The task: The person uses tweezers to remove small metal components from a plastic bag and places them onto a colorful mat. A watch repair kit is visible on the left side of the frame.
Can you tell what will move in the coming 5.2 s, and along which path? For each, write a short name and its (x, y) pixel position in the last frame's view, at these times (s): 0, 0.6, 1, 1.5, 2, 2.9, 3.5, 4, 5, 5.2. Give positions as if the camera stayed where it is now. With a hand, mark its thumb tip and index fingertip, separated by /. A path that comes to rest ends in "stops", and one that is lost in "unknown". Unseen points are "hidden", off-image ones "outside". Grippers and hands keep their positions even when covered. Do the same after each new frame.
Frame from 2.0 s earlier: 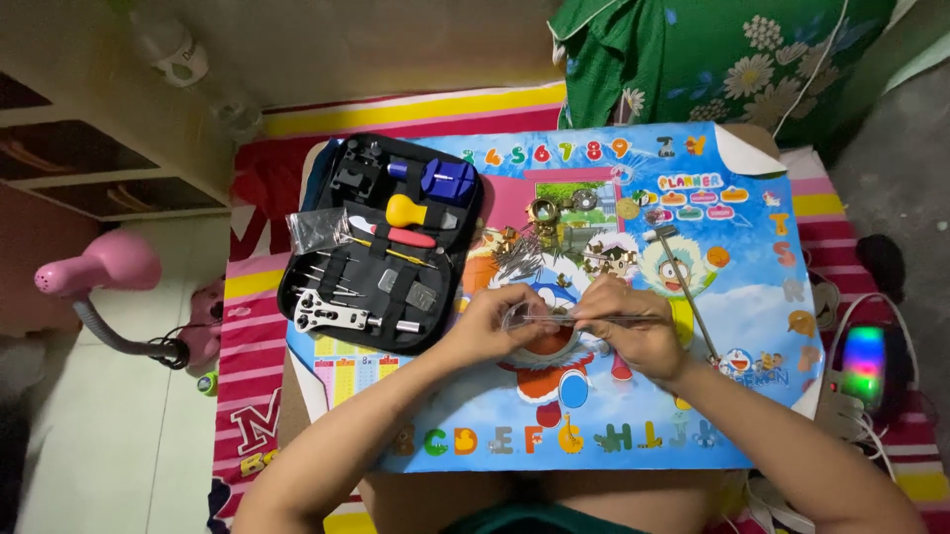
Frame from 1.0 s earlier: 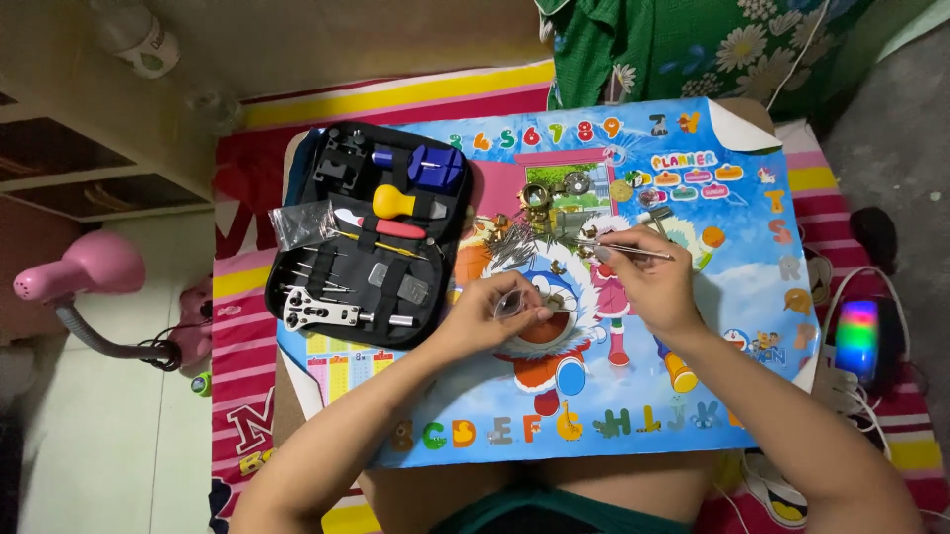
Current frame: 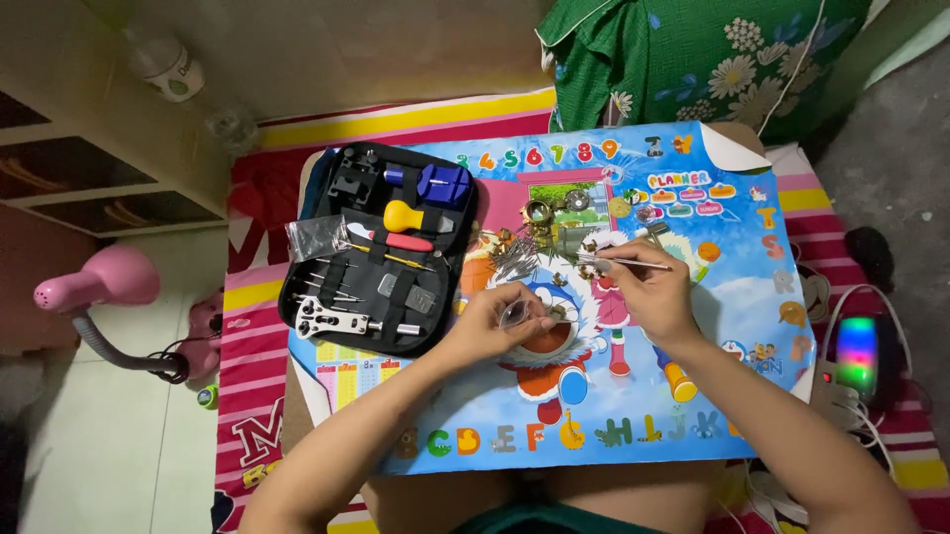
metal tweezers: (629, 263) (607, 305) (605, 271) (606, 292) (551, 293) (587, 321) (575, 318) stops
right hand: (604, 263)/(598, 259) (575, 307)/(574, 308) (587, 280)/(582, 273) (594, 286)/(580, 276) (549, 307)/(528, 294) (553, 304)/(554, 285) (547, 310)/(544, 299) (550, 297)/(544, 290) (540, 297)/(540, 290) (541, 298)/(541, 291)

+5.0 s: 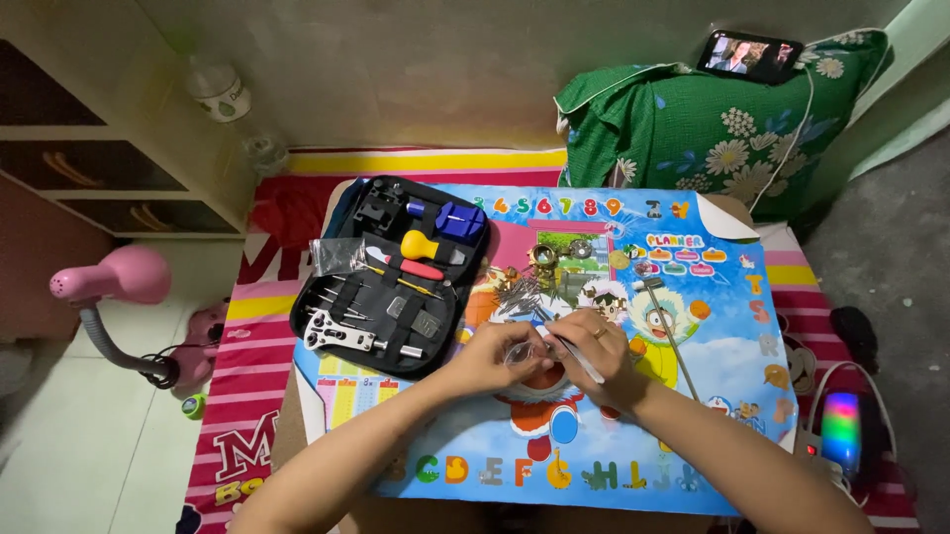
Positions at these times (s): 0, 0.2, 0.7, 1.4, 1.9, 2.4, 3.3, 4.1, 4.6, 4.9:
metal tweezers: (573, 350) (574, 353) (575, 361) (572, 340) (584, 326) (592, 304) (583, 315) (604, 313) (597, 315) (610, 323)
small clear plastic bag: (522, 353) (526, 354) (522, 352) (521, 333) (517, 335) (518, 345) (517, 348) (521, 362) stops
left hand: (541, 368)/(542, 359) (541, 367)/(542, 360) (540, 366)/(542, 358) (536, 328)/(541, 319) (541, 334)/(546, 329) (544, 342)/(549, 349) (540, 351)/(542, 352) (542, 365)/(543, 365) stops
right hand: (545, 334)/(546, 327) (546, 335)/(547, 329) (543, 348)/(548, 343) (561, 337)/(562, 332) (574, 331)/(573, 327) (585, 306)/(572, 315) (565, 314)/(560, 323) (568, 297)/(573, 301) (565, 303)/(567, 306) (578, 329)/(585, 325)

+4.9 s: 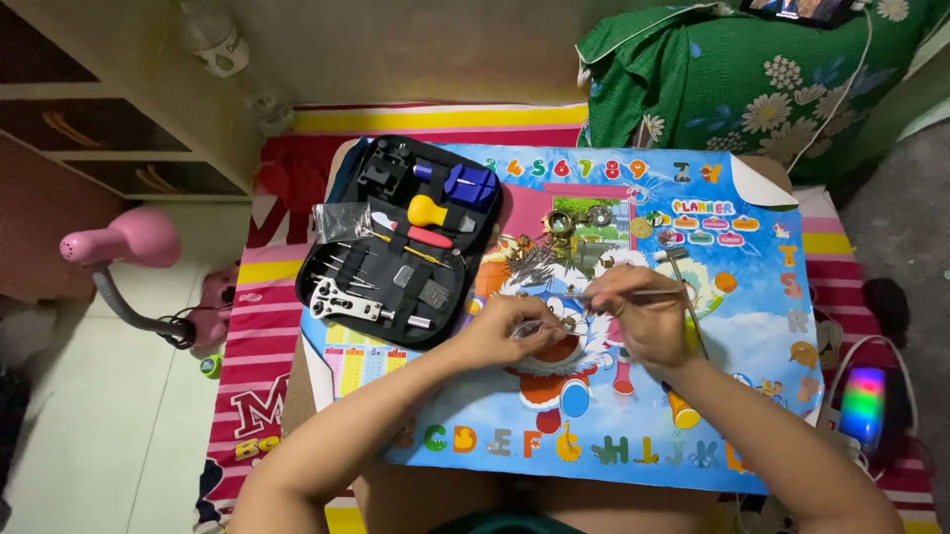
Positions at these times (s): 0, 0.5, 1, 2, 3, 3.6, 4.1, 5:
metal tweezers: (631, 294) (597, 312) (609, 288) (529, 235) (466, 141) (481, 208) (495, 269) (618, 255)
small clear plastic bag: (531, 329) (532, 324) (544, 376) (549, 353) (542, 338) (543, 341) (549, 341) (545, 322)
left hand: (555, 336)/(555, 336) (555, 340)/(552, 337) (561, 379)/(556, 376) (543, 371)/(546, 366) (558, 357)/(560, 354) (567, 353)/(569, 349) (565, 356)/(568, 352) (554, 360)/(548, 296)
right hand: (595, 300)/(603, 296) (571, 322)/(579, 321) (584, 286)/(584, 286) (507, 218)/(525, 233) (475, 167)/(485, 161) (478, 155)/(469, 149) (514, 253)/(480, 246) (636, 276)/(622, 261)

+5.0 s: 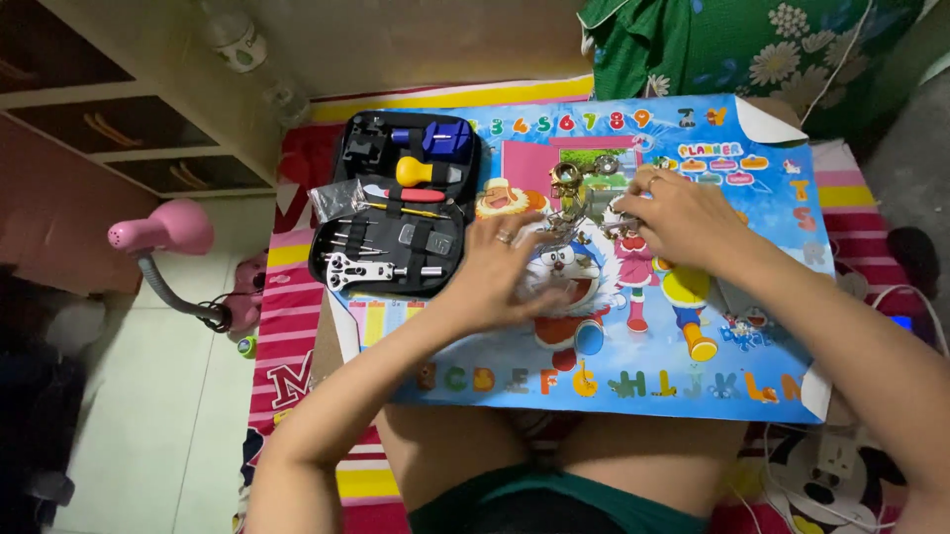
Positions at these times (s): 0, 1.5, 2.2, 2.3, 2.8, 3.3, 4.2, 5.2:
metal tweezers: (623, 208) (621, 160) (621, 160) (621, 160) (610, 182) (622, 178) (646, 173) (580, 274)
small clear plastic bag: (549, 294) (549, 294) (549, 294) (549, 294) (584, 271) (575, 268) (534, 254) (531, 260)
left hand: (562, 302)/(552, 241) (468, 234)/(454, 250) (472, 245)/(458, 252) (487, 245)/(470, 244) (585, 283)/(586, 252) (586, 259)/(578, 255) (566, 238)/(551, 240) (552, 239)/(539, 240)
right hand: (641, 224)/(627, 211) (487, 249)/(478, 241) (611, 223)/(583, 207) (640, 188)/(618, 175) (643, 165)/(620, 147) (642, 159)/(637, 164) (633, 170)/(633, 172) (557, 280)/(556, 278)

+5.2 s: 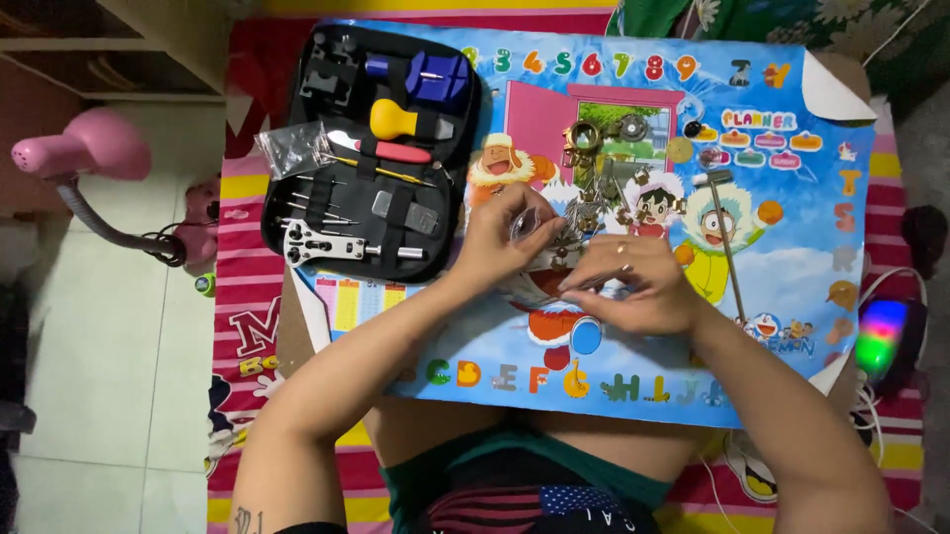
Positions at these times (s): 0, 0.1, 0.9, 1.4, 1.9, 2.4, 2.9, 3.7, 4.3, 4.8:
metal tweezers: (597, 289) (582, 299) (669, 243) (629, 257) (641, 234) (644, 234) (640, 233) (632, 234) (647, 233) (646, 227)
small clear plastic bag: (530, 228) (529, 229) (538, 237) (556, 242) (565, 237) (570, 241) (570, 232) (560, 228) (563, 217) (556, 232)
left hand: (563, 224)/(546, 223) (562, 225)/(545, 225) (575, 239)/(561, 235) (575, 256)/(565, 244) (583, 265)/(586, 224) (589, 276)/(598, 218) (566, 223)/(581, 221) (559, 213)/(568, 219) (576, 226)/(574, 177) (561, 223)/(558, 188)
right hand: (567, 294)/(566, 292) (558, 301)/(555, 299) (621, 255)/(631, 252) (589, 252)/(592, 248) (608, 231)/(610, 225) (609, 229)/(609, 226) (607, 233)/(607, 230) (608, 238)/(600, 237) (609, 229)/(609, 223) (608, 229)/(609, 220)

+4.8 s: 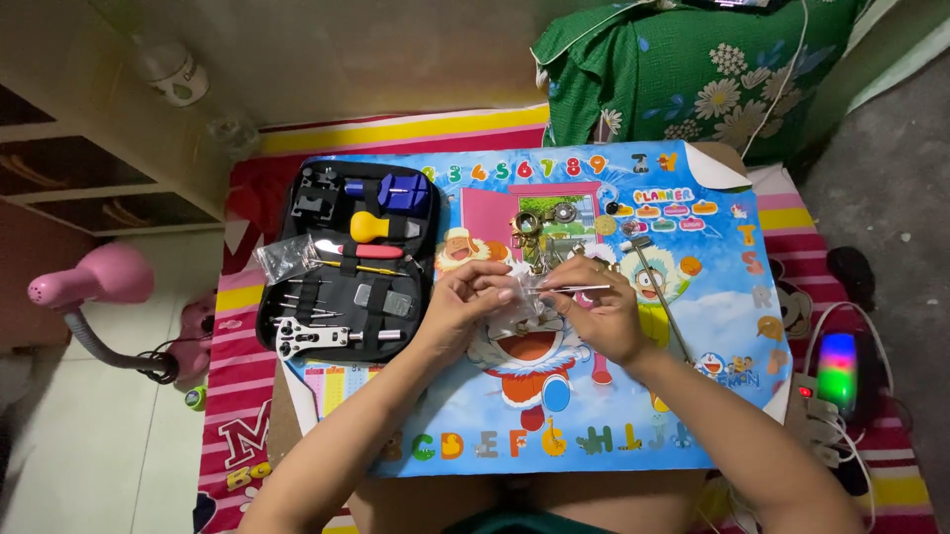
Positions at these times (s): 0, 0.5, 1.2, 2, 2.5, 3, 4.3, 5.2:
small clear plastic bag: (512, 304) (516, 303) (518, 306) (527, 311) (523, 308) (528, 311) stops
left hand: (510, 295)/(505, 267) (506, 297)/(503, 248) (523, 320)/(525, 301) (550, 335)/(531, 269) (473, 288)/(455, 235) (490, 299)/(505, 255) (544, 328)/(528, 265) (547, 325)/(539, 281)

